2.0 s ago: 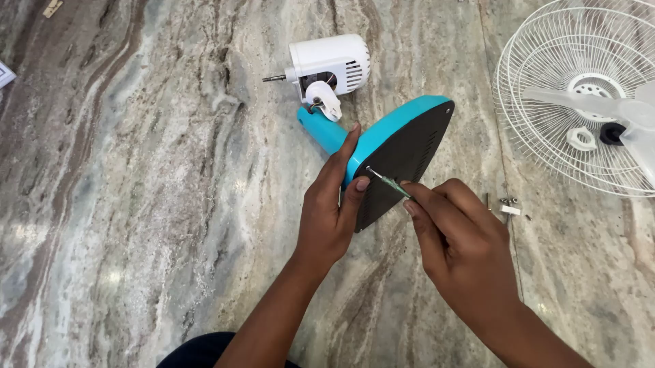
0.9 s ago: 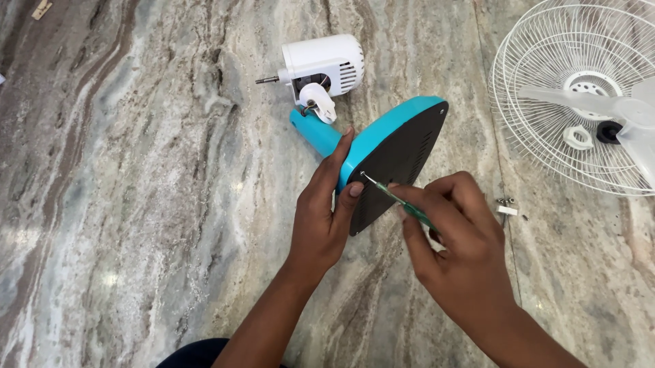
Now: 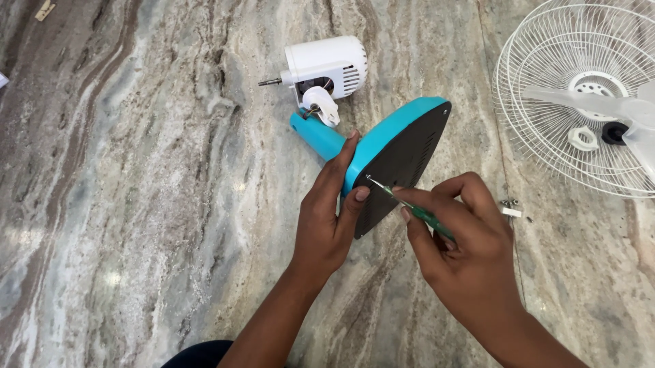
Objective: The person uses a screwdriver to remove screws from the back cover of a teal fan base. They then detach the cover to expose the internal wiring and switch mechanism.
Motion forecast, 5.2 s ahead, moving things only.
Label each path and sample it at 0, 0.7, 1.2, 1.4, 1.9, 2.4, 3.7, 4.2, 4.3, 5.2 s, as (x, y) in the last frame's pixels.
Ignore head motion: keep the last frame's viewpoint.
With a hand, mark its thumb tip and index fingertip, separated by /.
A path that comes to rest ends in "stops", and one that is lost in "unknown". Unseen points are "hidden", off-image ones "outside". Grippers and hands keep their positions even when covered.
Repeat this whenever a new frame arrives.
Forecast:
left hand: (367, 186)/(354, 134) (368, 185)/(354, 134) (368, 187)/(354, 134) (368, 186)/(354, 134) (367, 188)/(354, 135) (368, 186)/(354, 134) (361, 196)/(358, 183) (366, 191)/(356, 163) (368, 190)/(355, 163) (367, 190)/(357, 170)
right hand: (408, 217)/(401, 193) (407, 216)/(400, 186) (407, 217)/(402, 195) (406, 216)/(401, 191) (410, 208)/(406, 199) (407, 216)/(404, 189) (407, 220)/(404, 202) (408, 214)/(405, 206) (411, 217)/(408, 199) (410, 218)/(405, 189)

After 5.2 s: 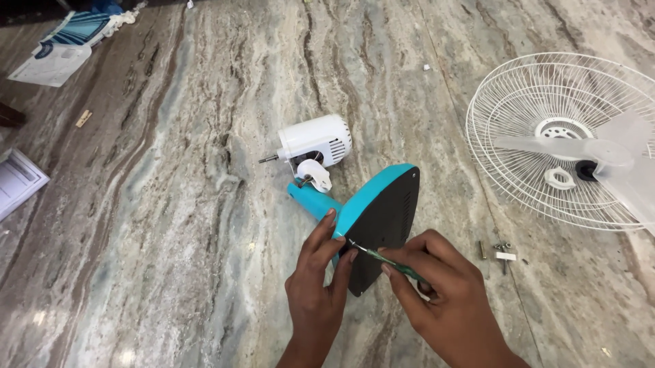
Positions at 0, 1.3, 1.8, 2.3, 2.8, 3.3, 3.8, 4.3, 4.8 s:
teal fan base with black cover: (375, 219) (373, 222) (375, 221) (374, 222) (372, 222) (369, 224) (360, 229) (363, 233) (363, 238)
green screwdriver: (390, 263) (389, 268) (390, 270) (390, 267) (395, 261) (396, 257) (405, 260) (418, 250) (587, 283)
small silver screw: (349, 240) (349, 243) (350, 243) (352, 244) (358, 239) (355, 249) (369, 260) hidden hidden
left hand: (352, 253)/(339, 236) (351, 253)/(340, 238) (351, 253)/(340, 237) (351, 255)/(344, 236) (349, 255)/(355, 239) (349, 255)/(345, 250) (367, 262)/(359, 262) (373, 264)/(367, 242) (363, 261)/(352, 231)
right hand: (391, 275)/(383, 249) (386, 276)/(382, 257) (387, 275)/(384, 266) (385, 275)/(384, 266) (388, 268)/(386, 261) (389, 263)/(386, 258) (376, 276)/(376, 256) (406, 261)/(406, 254) (564, 289)/(559, 284)

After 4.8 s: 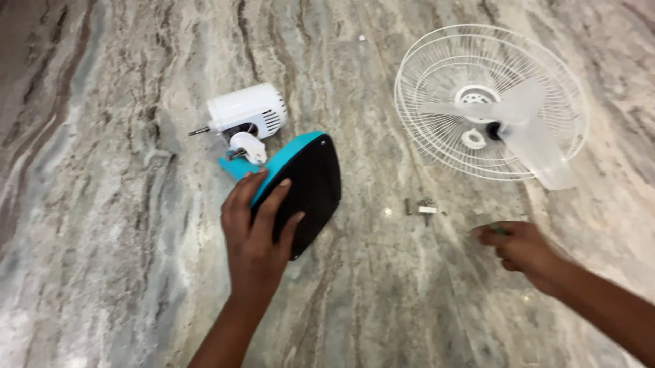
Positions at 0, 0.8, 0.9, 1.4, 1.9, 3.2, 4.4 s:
teal fan base with black cover: (296, 191) (290, 196) (292, 197) (279, 191) (281, 196) (281, 199) (295, 199)
green screwdriver: (495, 230) (457, 187) (454, 186) (382, 151) (357, 155) (351, 161) (365, 169)
left hand: (298, 214)/(284, 182) (295, 218)/(225, 189) (293, 215)/(233, 192) (265, 199)/(256, 195) (266, 206)/(260, 205) (267, 209)/(260, 210) (288, 213)/(276, 213)
right hand: (478, 237)/(475, 233) (462, 187)/(446, 192) (461, 182)/(437, 179) (390, 149)/(387, 143) (368, 162)/(367, 147) (360, 171)/(361, 154) (358, 165)/(356, 157)

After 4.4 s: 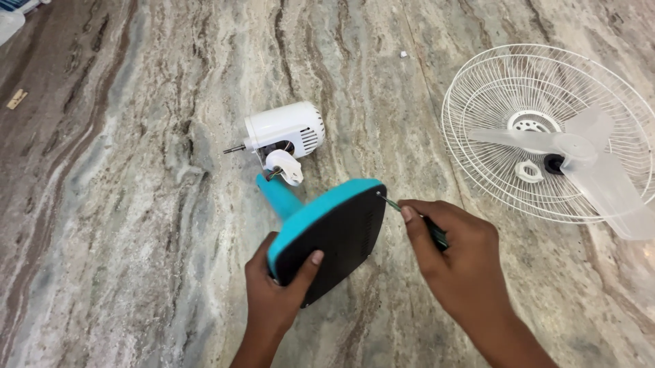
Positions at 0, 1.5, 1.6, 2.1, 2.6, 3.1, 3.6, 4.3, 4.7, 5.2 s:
green screwdriver: (412, 217) (371, 221) (377, 229) (372, 219) (376, 222) (384, 227) (375, 217) (376, 216) (383, 224) (383, 225)
left hand: (320, 252)/(306, 249) (330, 230)/(335, 184) stops
right hand: (405, 213)/(402, 201) (379, 239)/(370, 211) (374, 241)/(370, 217) (382, 235)/(375, 215) (381, 235)/(373, 219) (374, 234)/(374, 214) (379, 229)/(375, 210) (381, 227)/(376, 211) (371, 232)/(373, 214) (374, 230)/(372, 211)

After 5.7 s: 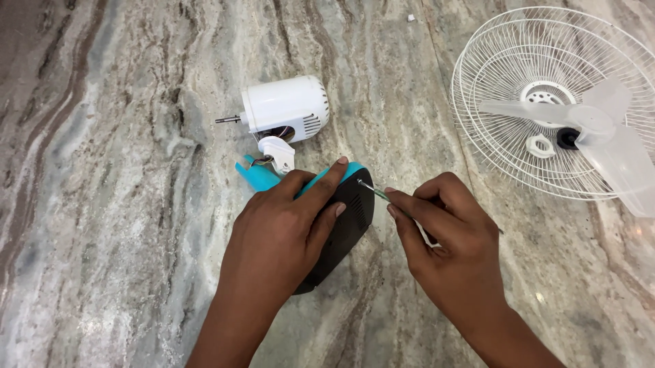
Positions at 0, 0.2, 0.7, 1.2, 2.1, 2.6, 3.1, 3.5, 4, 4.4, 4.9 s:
teal fan base with black cover: (332, 221) (331, 220) (328, 235) (331, 231) stops
green screwdriver: (387, 198) (399, 204) (408, 213) (406, 207) (405, 209) (397, 211) (402, 203) (398, 200) (403, 202) (411, 206) (406, 204)
left hand: (340, 209)/(343, 160) (339, 205)/(341, 163) (344, 231)/(337, 173) (342, 227)/(336, 165) (342, 232)/(337, 166) (341, 231)/(336, 164) (340, 231)/(331, 168) (340, 232)/(333, 167) (341, 230)/(332, 168) (340, 231)/(333, 166) (339, 230)/(331, 161)
right hand: (392, 211)/(389, 191) (389, 207)/(392, 200) (401, 213)/(398, 199) (405, 208)/(395, 199) (405, 215)/(398, 199) (393, 218)/(387, 211) (404, 205)/(391, 208) (405, 203)/(387, 211) (405, 202)/(395, 202) (408, 210)/(400, 193) (407, 203)/(400, 203)

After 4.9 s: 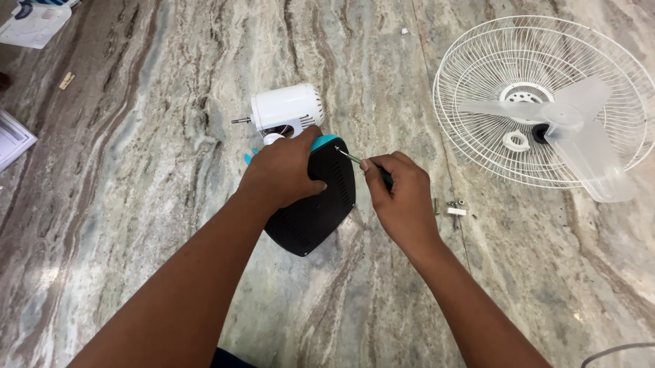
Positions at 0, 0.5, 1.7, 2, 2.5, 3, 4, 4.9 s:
green screwdriver: (365, 167) (364, 165) (365, 170) (366, 168) (366, 168) (367, 168) (366, 167) (379, 153)
right hand: (364, 164)/(364, 167) (361, 162)/(360, 161) (360, 168)/(358, 166) (362, 167)/(360, 166) (361, 167)/(359, 163) (359, 168)/(358, 159) (359, 169)/(356, 159) (380, 155)/(372, 154)

